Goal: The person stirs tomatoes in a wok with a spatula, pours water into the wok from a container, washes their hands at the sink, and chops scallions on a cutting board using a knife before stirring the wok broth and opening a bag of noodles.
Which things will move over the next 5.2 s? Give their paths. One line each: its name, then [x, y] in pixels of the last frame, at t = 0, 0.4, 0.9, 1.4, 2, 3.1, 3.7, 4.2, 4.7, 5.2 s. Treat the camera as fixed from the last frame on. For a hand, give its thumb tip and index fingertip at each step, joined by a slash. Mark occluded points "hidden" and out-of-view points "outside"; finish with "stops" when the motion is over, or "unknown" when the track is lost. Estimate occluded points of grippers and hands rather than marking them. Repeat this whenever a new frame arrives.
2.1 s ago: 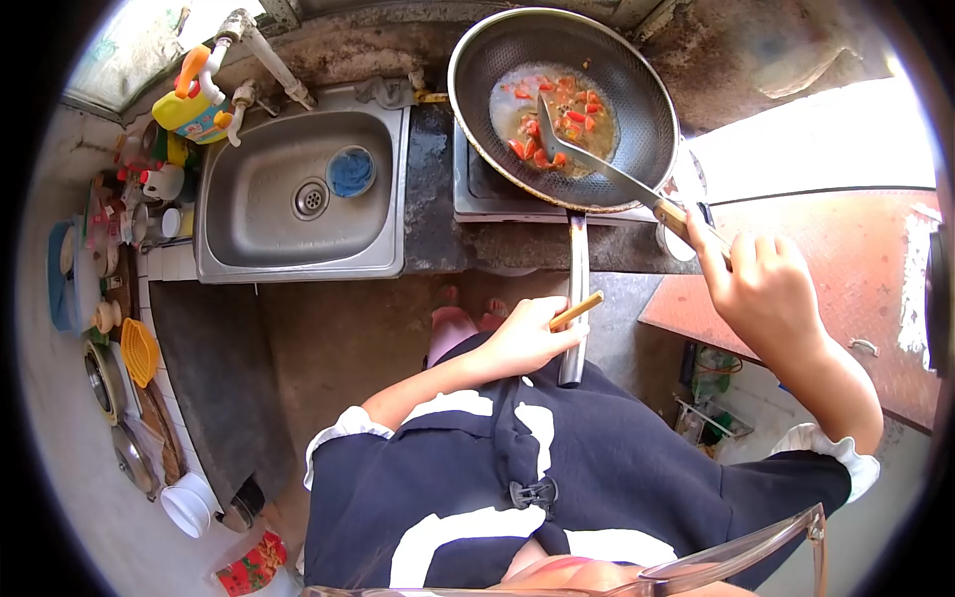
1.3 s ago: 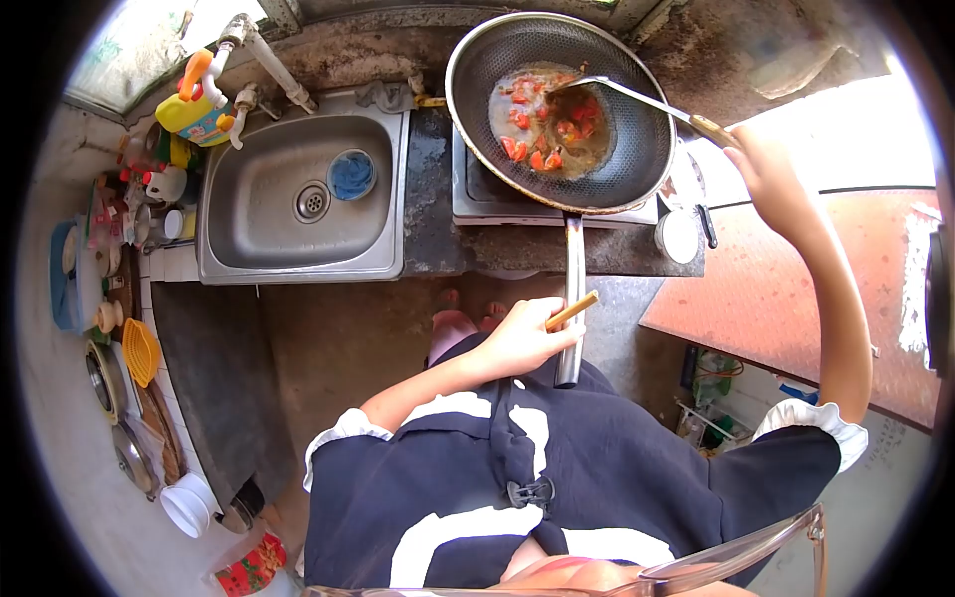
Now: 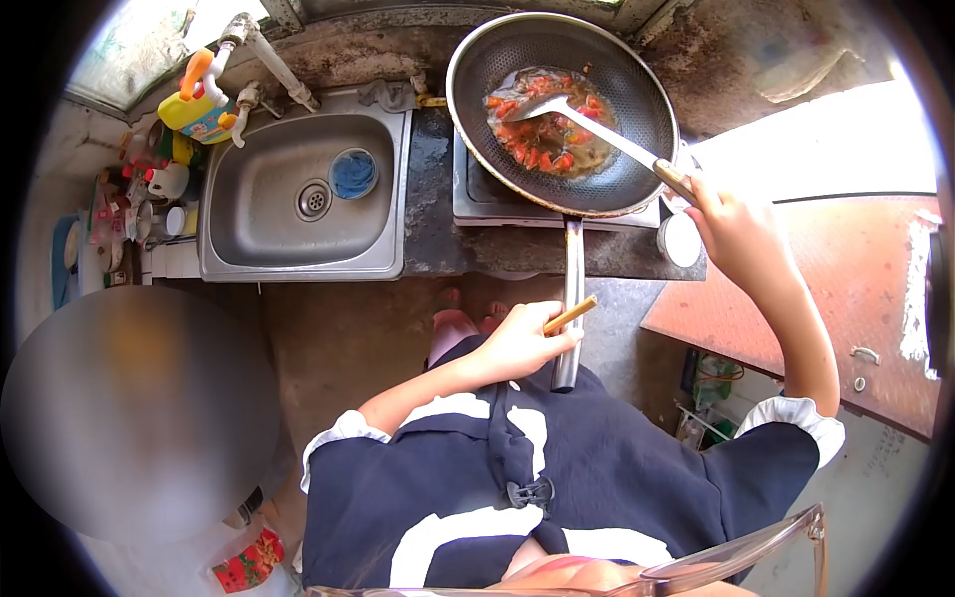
metal spatula with wooden handle: [615, 140] [637, 118] [622, 119] [666, 128] [677, 135] [626, 127] [686, 186] [648, 144] [665, 164] [650, 182]
pair of wooden chopsticks: [563, 319] [563, 319] [563, 317] [562, 315] [559, 315] [558, 316] [555, 319] [555, 324] [541, 342] [536, 356]
left hand: [580, 335]/[561, 338] [578, 335]/[561, 338] [578, 333]/[562, 336] [574, 333]/[563, 336] [580, 333]/[563, 336] [578, 331]/[570, 332] [577, 333]/[566, 336] [578, 330]/[568, 342] [567, 342]/[569, 339] [557, 358]/[561, 360]
right hand: [695, 214]/[697, 183] [731, 175]/[728, 138] [706, 169]/[698, 134] [752, 187]/[747, 151] [748, 189]/[746, 175] [707, 172]/[717, 183] [768, 258]/[772, 221] [726, 214]/[723, 181] [746, 224]/[738, 197] [716, 254]/[714, 228]

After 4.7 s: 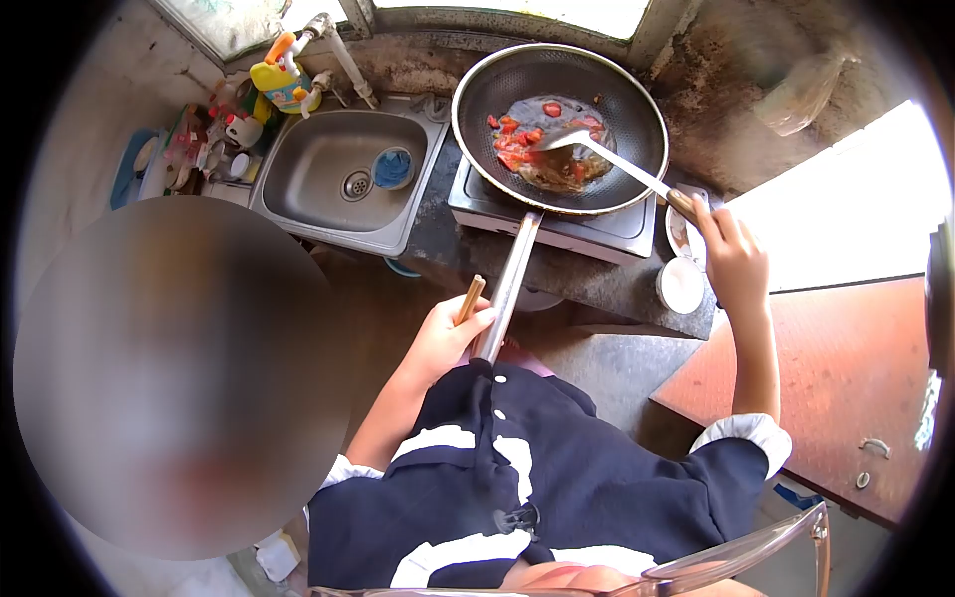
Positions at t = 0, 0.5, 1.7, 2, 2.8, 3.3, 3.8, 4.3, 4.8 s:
metal spatula with wooden handle: [630, 169] [617, 188] hidden hidden hidden [603, 186] stops
pair of wooden chopsticks: [467, 306] [461, 320] [178, 459] [165, 457] [151, 421] [157, 372] [180, 278] [217, 121] [273, 32]
white plastic water container: hidden hidden [153, 406] [153, 406] [159, 403] [182, 378] [220, 309] [281, 157] [359, 63]
left hand: [490, 311]/[499, 315] [479, 326]/[487, 334] [172, 449]/[176, 448] [159, 447]/[163, 447] [152, 419]/[152, 413] [162, 373]/[165, 366] [188, 272]/[193, 273] [235, 101]/[241, 106] [310, 1]/[306, 14]
right hand: [715, 233]/[700, 197] [681, 267]/[677, 236] [167, 394]/[162, 383] [154, 398]/[152, 389] [160, 404]/[165, 398] [186, 404]/[196, 396] [216, 362]/[244, 350] [279, 226]/[316, 212] [380, 108]/[397, 112]

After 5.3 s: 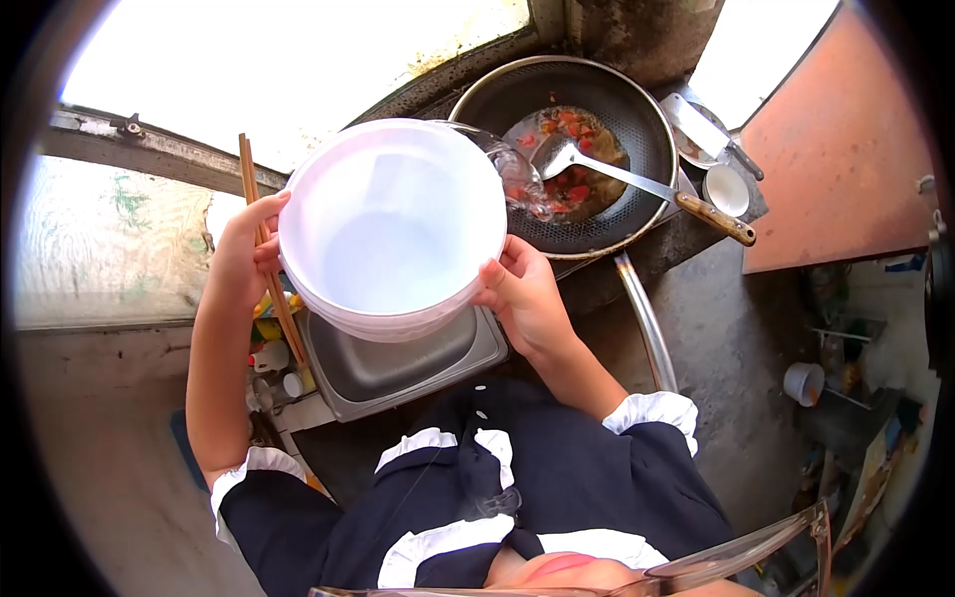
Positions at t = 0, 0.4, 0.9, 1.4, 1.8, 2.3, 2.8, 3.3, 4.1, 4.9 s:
pair of wooden chopsticks: [267, 254] [270, 252] [264, 269] [268, 280] [252, 331] [250, 387] [252, 371] [254, 308] [259, 254] [251, 369]
white plastic water container: [392, 227] [398, 228] [390, 243] [386, 250] [351, 297] [333, 352] [346, 333] [380, 258] [403, 221] [359, 329]
left hand: [278, 191]/[278, 219] [285, 190]/[283, 215] [278, 199]/[278, 224] [276, 230]/[284, 240] [254, 302]/[266, 277] [253, 364]/[259, 353] [249, 335]/[262, 338] [261, 243]/[268, 267] [284, 177]/[285, 210] [259, 342]/[271, 309]
right hand: [482, 255]/[469, 241] [488, 256]/[476, 243] [483, 264]/[472, 257] [469, 288]/[472, 267] [407, 371]/[430, 322] [379, 404]/[400, 366] [413, 359]/[426, 330] [476, 265]/[472, 252] [512, 222]/[498, 221] [431, 400]/[452, 348]

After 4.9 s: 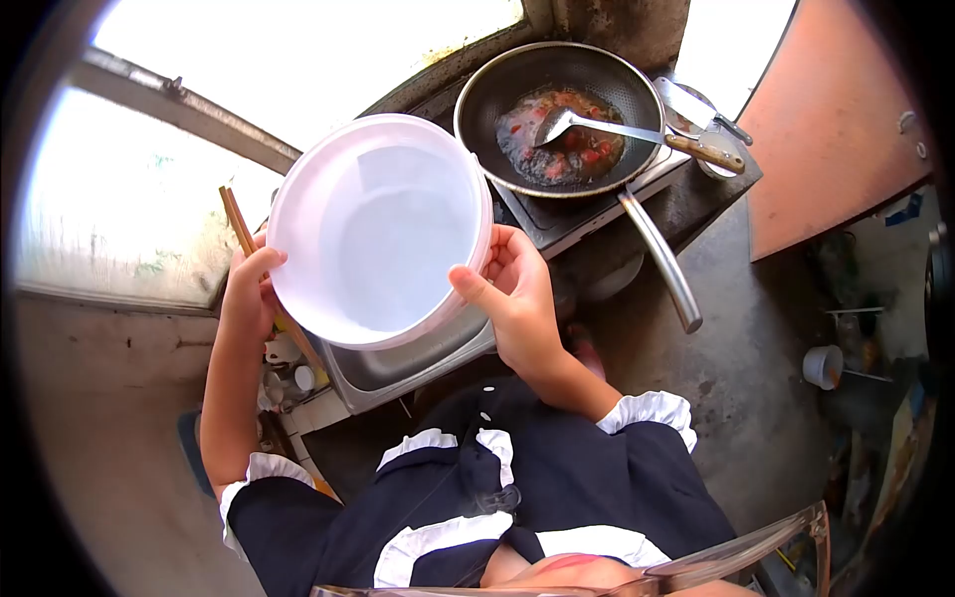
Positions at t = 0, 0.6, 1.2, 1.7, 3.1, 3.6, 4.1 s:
pair of wooden chopsticks: [266, 281] [332, 542] outside outside [333, 447] [330, 333] [335, 281]
white plastic water container: [379, 231] [349, 492] outside outside hidden hidden hidden
left hand: [279, 248]/[294, 226] [323, 528]/[324, 514] outside outside [338, 446]/[345, 455] [335, 331]/[340, 323] [336, 275]/[336, 259]
right hand: [450, 264]/[470, 232] [373, 501]/[375, 480] outside/[376, 596] outside [258, 263]/[248, 226] [285, 287]/[304, 221] [346, 230]/[342, 236]

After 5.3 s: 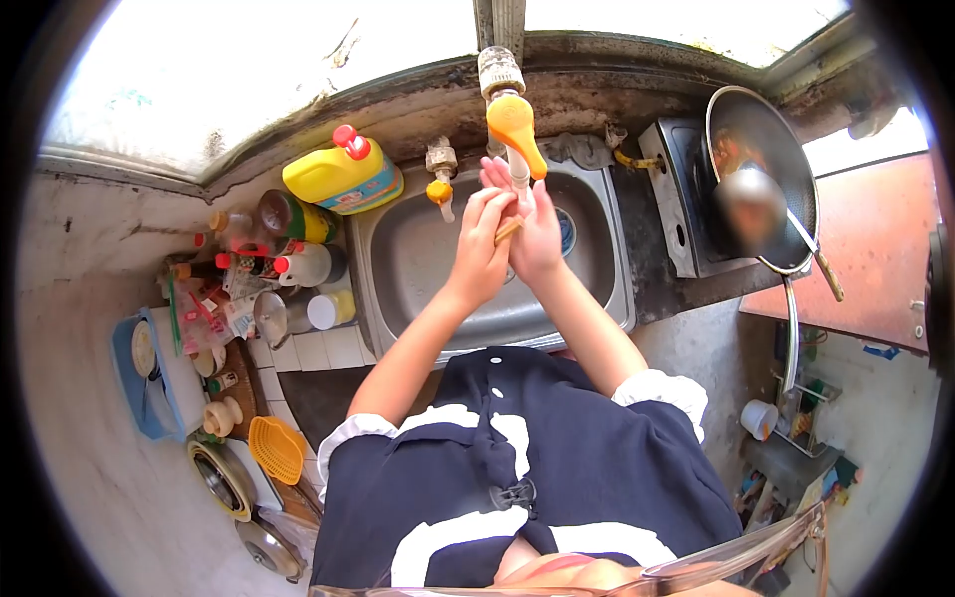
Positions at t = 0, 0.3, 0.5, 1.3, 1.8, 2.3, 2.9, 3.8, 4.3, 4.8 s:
pair of wooden chopsticks: [504, 233] [484, 184] [525, 202] [451, 267] [395, 321] [387, 315] [415, 330] [698, 434] [681, 384] [706, 397]
left hand: [510, 220]/[515, 203] [505, 174]/[511, 158] [535, 198]/[537, 162] [462, 252]/[462, 229] [399, 295]/[410, 279] [392, 288]/[407, 268] [429, 309]/[449, 291] [709, 434]/[702, 433] [689, 376]/[680, 383] [710, 376]/[713, 380]
right hand: [542, 177]/[497, 159] [484, 229]/[503, 168] [535, 168]/[521, 150] [474, 201]/[473, 200] [464, 238]/[468, 236] [508, 185]/[517, 192] [482, 135]/[487, 140] [692, 480]/[698, 472] [796, 413]/[794, 417] [839, 300]/[845, 286]

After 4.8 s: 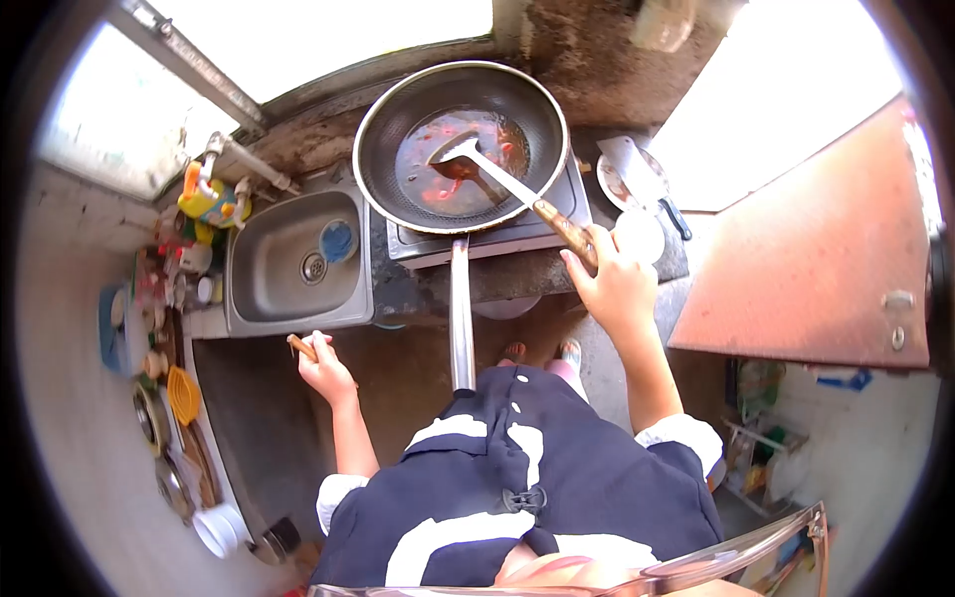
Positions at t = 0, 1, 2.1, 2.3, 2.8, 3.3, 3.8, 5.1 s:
metal spatula with wooden handle: [513, 185] [596, 154] [550, 147] [563, 143] [638, 193] [661, 221] [641, 216] [636, 219]
pair of wooden chopsticks: [306, 351] [428, 360] [445, 361] [442, 358] [404, 344] [521, 372] [629, 264] [620, 262]
left hand: [314, 332]/[327, 342] [466, 356]/[449, 351] [475, 354]/[453, 349] [469, 352]/[454, 347] [426, 321]/[425, 329] [520, 328]/[514, 322] [640, 265]/[635, 277] [628, 247]/[629, 254]
right hand: [569, 259]/[594, 238] [696, 167]/[705, 164] [637, 154]/[646, 161] [669, 181]/[672, 184] [727, 272]/[719, 270] [678, 283]/[682, 282] [659, 273]/[663, 267] [658, 283]/[661, 272]

